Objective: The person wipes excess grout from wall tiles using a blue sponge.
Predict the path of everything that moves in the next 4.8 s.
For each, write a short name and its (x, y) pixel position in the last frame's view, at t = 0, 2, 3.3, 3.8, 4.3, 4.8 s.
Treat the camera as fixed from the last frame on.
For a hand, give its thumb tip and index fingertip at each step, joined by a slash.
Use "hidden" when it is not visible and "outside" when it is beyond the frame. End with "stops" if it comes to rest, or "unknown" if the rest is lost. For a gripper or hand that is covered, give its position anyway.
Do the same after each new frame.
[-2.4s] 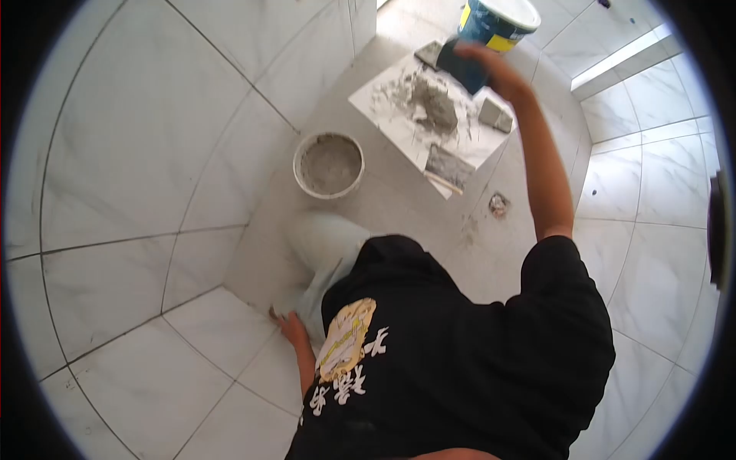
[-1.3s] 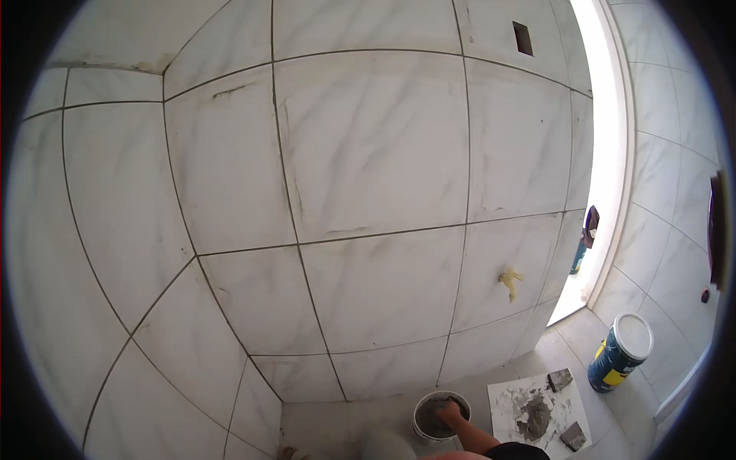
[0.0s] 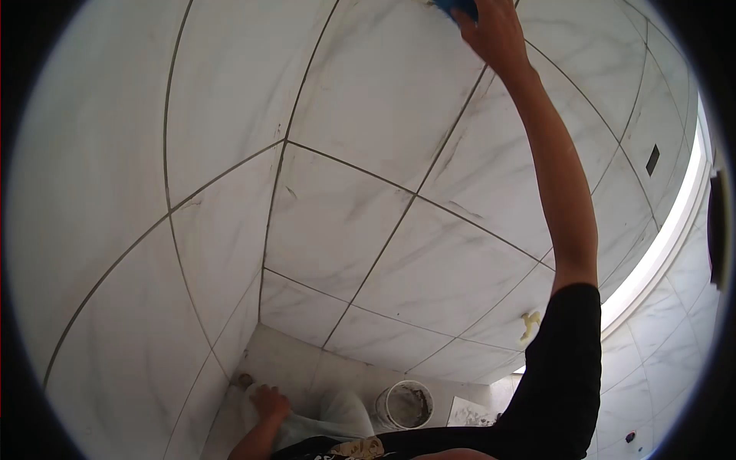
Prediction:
blue sponge: (457, 8) hidden (176, 323) (526, 49) (434, 114) (438, 22)

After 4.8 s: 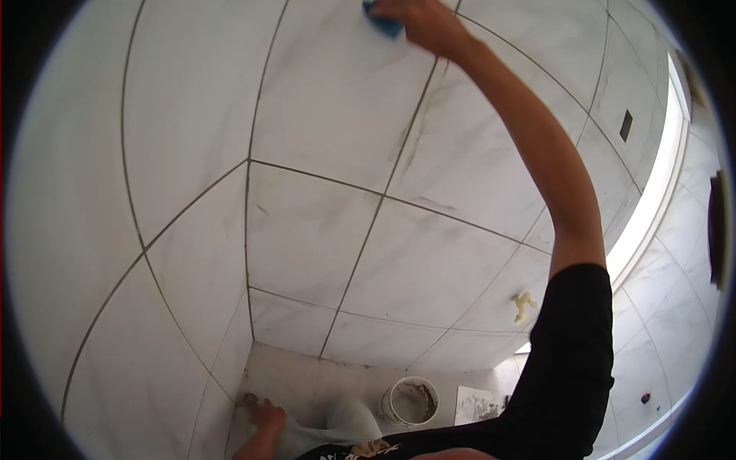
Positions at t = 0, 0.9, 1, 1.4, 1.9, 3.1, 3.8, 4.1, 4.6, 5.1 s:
blue sponge: (383, 20) (455, 53) (462, 57) (445, 57) (418, 58) (470, 68) (347, 258) (269, 179) (281, 171) (396, 201)
right hand: (404, 25)/(381, 17) (473, 34)/(473, 11) (467, 64)/(466, 42) (475, 38)/(465, 19) (445, 77)/(432, 56) (464, 70)/(466, 44) (359, 267)/(344, 248) (287, 195)/(268, 178) (296, 191)/(289, 181) (404, 210)/(396, 188)

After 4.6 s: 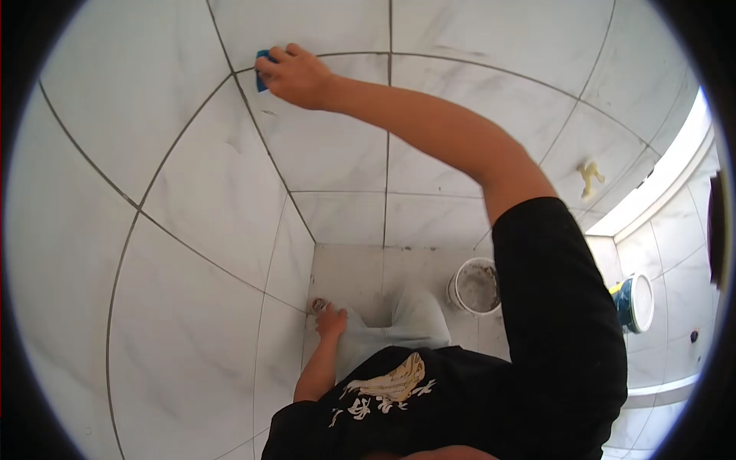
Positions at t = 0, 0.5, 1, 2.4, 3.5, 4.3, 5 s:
blue sponge: (263, 69) (389, 50) (232, 65) hidden (240, 102) (263, 155) (275, 177)
right hand: (286, 81)/(276, 74) (403, 58)/(383, 35) (244, 49)/(230, 49) (259, 27)/(251, 13) (243, 97)/(236, 78) (279, 155)/(264, 142) (244, 77)/(236, 58)

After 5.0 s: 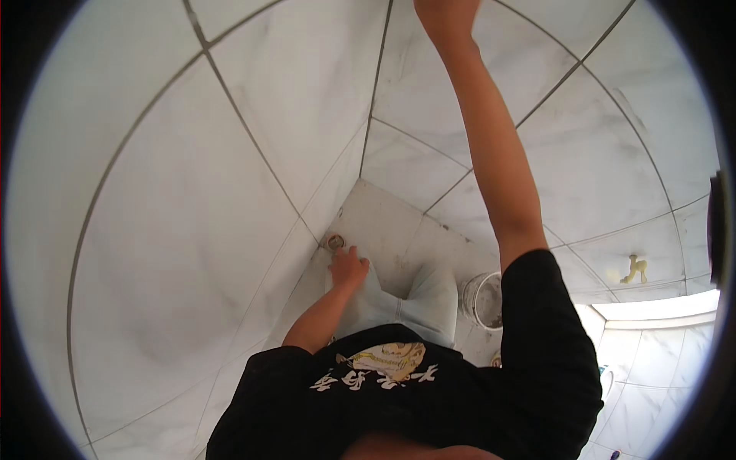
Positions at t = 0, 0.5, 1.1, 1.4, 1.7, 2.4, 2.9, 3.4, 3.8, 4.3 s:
blue sponge: (376, 96) (371, 112) (410, 104) outside (386, 64) (415, 11) (372, 115) (387, 50) (368, 167) (368, 167)
right hand: outside (383, 124)/(378, 107) (417, 113)/(415, 94) outside (384, 69)/(390, 61) (415, 14)/(419, 1) (371, 129)/(370, 124) (397, 52)/(397, 39) (368, 167)/(372, 163) (370, 159)/(373, 167)

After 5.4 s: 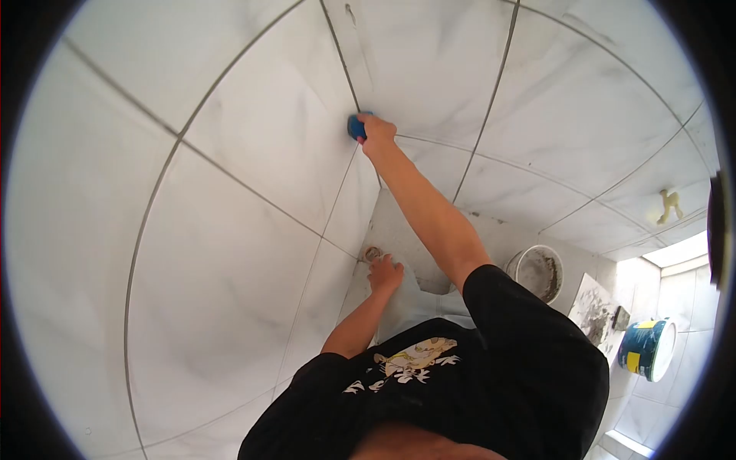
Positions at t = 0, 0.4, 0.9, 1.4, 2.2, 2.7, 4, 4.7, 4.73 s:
blue sponge: (359, 125) outside (337, 18) (346, 66) (583, 166) (578, 216) (481, 102) (514, 20) (509, 41)
left hand: (400, 265)/(388, 255) (397, 273)/(388, 263) (394, 271)/(386, 264) (392, 269)/(386, 262) (296, 396)/(256, 360) unknown
right hand: (357, 112)/(366, 116) outside (353, 23)/(344, 7) (362, 63)/(357, 56) (593, 178)/(597, 144) (587, 228)/(588, 215) (505, 118)/(484, 98) (528, 49)/(515, 23) (520, 67)/(506, 44)

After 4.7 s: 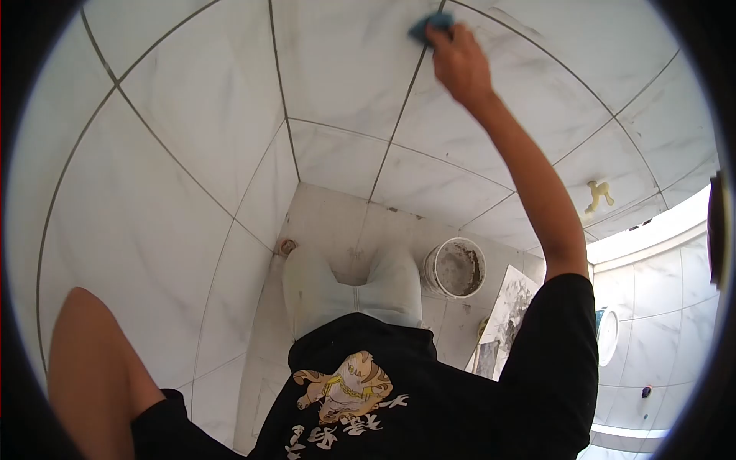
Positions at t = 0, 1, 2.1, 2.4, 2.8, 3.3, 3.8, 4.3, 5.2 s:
blue sponge: (431, 30) hidden (391, 140) (383, 142) (397, 63) (319, 148) (303, 124) (350, 153) (311, 127)

